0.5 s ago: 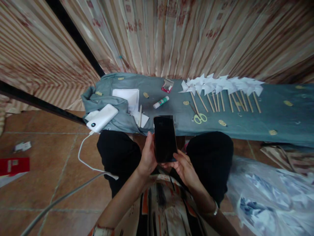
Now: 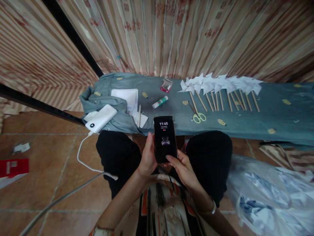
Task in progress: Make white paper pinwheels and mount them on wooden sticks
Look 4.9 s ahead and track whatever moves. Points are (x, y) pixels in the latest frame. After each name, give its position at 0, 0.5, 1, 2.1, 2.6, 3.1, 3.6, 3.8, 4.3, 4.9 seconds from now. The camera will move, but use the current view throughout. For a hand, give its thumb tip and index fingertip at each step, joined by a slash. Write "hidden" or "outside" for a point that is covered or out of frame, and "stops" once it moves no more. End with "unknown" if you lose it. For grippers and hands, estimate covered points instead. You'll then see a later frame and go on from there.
black smartphone: (165, 140) (166, 140) (166, 140) (168, 141) (168, 141) (172, 149) (178, 162) (180, 168) (183, 173) (181, 167)
left hand: (152, 131)/(165, 134) (153, 132)/(166, 133) (153, 132)/(166, 132) (158, 132)/(168, 135) (157, 132)/(166, 134) (160, 139)/(171, 141) (166, 153)/(185, 156) (168, 158)/(187, 162) (171, 162)/(189, 169) (167, 156)/(187, 160)
right hand: (167, 156)/(166, 154) (166, 156)/(165, 154) (177, 148)/(173, 149) (174, 148)/(172, 151) (181, 143)/(176, 148) (185, 126)/(178, 129) (186, 136)/(179, 138) (190, 145)/(181, 142) (195, 163)/(189, 149) (193, 163)/(188, 152)

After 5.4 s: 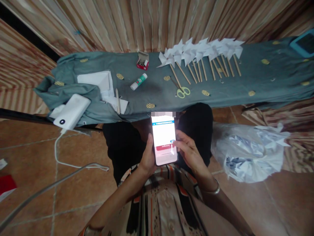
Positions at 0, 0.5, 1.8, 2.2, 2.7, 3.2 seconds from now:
right hand: (172, 142)/(168, 136) (172, 140)/(168, 135) (173, 140)/(168, 130) (172, 144)/(168, 129) (173, 150)/(169, 133) (171, 147)/(167, 134)

